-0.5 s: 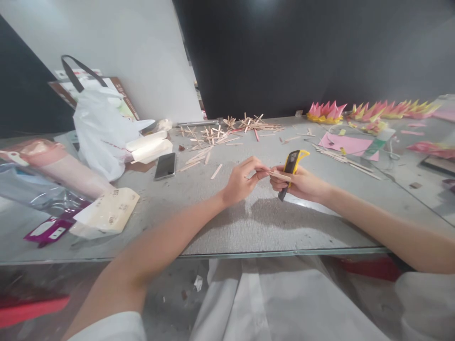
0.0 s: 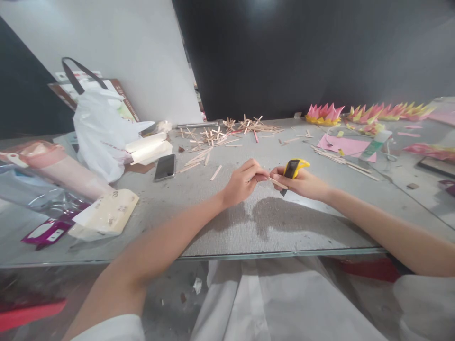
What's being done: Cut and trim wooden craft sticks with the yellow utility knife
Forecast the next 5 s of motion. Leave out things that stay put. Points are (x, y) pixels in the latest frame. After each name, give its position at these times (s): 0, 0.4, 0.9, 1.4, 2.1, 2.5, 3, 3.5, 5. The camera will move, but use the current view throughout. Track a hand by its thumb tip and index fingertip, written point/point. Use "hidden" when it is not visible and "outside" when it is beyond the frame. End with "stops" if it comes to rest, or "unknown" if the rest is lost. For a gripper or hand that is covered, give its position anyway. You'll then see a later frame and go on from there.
yellow and black utility knife: (291, 172) (294, 172) (298, 164) (291, 178) (292, 174) (292, 176) (295, 175) (297, 176) (320, 173)
flat wooden craft stick: (272, 180) (270, 181) (274, 177) (273, 179) (269, 176) (269, 179) (265, 171) (263, 171) (255, 157)
left hand: (267, 176)/(268, 179) (264, 182)/(267, 187) (266, 186)/(266, 189) (267, 185)/(268, 188) (267, 178)/(266, 179) (270, 179)/(266, 181) (270, 173)/(262, 164) (274, 176)/(272, 177) (258, 167)/(261, 178)
right hand: (272, 176)/(276, 185) (271, 174)/(281, 183) (282, 162)/(281, 161) (271, 184)/(282, 184) (272, 180)/(281, 186) (271, 180)/(279, 189) (273, 176)/(274, 186) (271, 177)/(274, 188) (299, 159)/(284, 163)

